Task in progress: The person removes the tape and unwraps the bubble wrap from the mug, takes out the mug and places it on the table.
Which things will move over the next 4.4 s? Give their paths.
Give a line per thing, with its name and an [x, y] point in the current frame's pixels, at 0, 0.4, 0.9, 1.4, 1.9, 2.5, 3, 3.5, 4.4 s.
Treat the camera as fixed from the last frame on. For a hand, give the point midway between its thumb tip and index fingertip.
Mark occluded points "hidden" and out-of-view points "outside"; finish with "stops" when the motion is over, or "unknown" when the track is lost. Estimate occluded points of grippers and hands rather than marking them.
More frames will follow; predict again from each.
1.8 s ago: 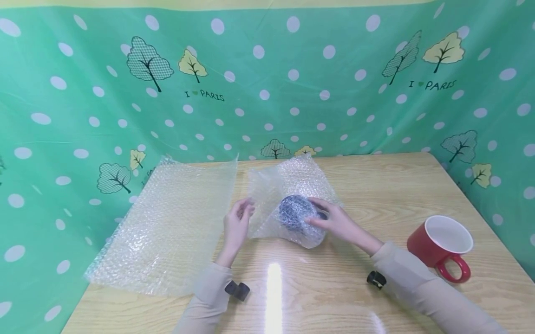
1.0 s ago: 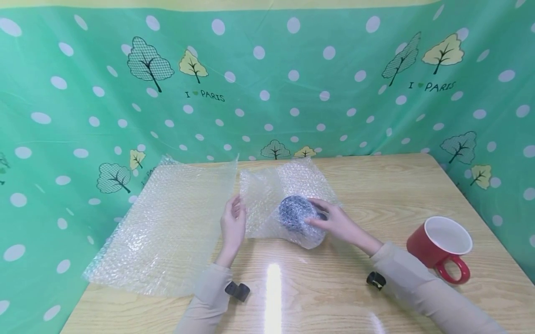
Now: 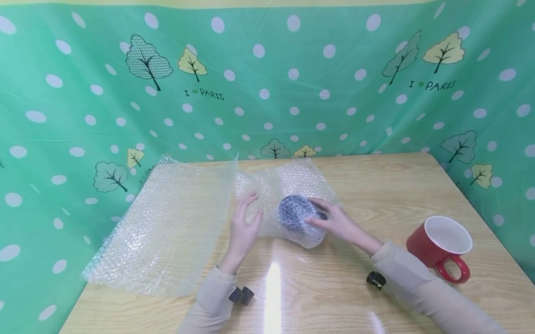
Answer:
left hand: [256, 204] [266, 208] [272, 209] [273, 209] [274, 213] [274, 214] [271, 218] [267, 226] [263, 242]

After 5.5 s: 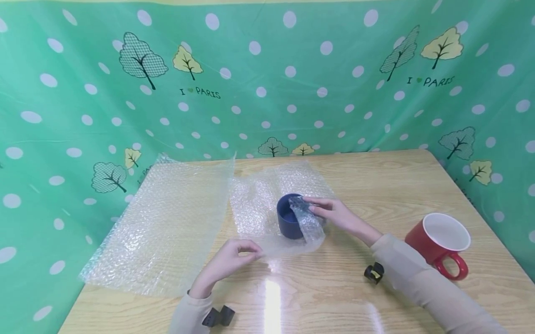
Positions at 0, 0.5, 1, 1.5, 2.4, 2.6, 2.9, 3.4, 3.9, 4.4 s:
left hand: [259, 257] [257, 263] [254, 259] [258, 232] [277, 197] [278, 191] [280, 190] [284, 196] stops

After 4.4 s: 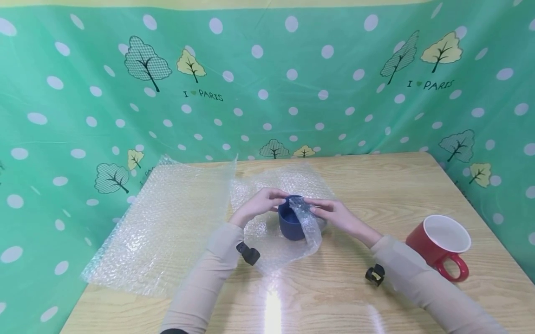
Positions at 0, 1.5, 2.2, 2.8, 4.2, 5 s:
clear bubble wrap sheet: [284, 218] [284, 222] [286, 227] [289, 231] [298, 239] [300, 240]
right hand: [305, 206] [314, 207] [322, 214] [336, 217] [356, 245] [366, 252]

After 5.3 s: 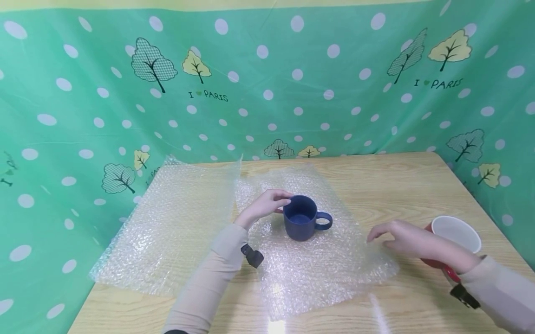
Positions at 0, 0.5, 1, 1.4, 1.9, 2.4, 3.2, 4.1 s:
right hand: [374, 246] [361, 233] [347, 223] [337, 218] [330, 211] [326, 212] [323, 217] [322, 220]

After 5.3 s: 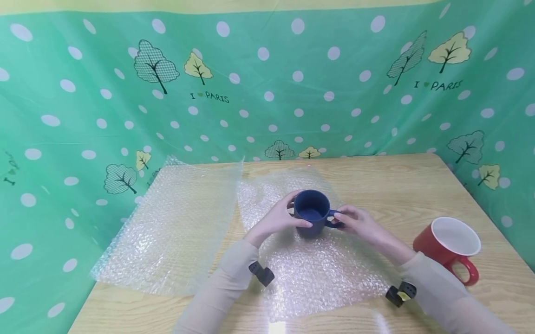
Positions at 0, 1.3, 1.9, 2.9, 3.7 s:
dark blue mug: [312, 213] [366, 192] [381, 196] [390, 199] [390, 199]
left hand: [306, 208] [355, 185] [371, 187] [381, 189] [381, 189]
right hand: [334, 218] [384, 208] [395, 214] [399, 215] [401, 213]

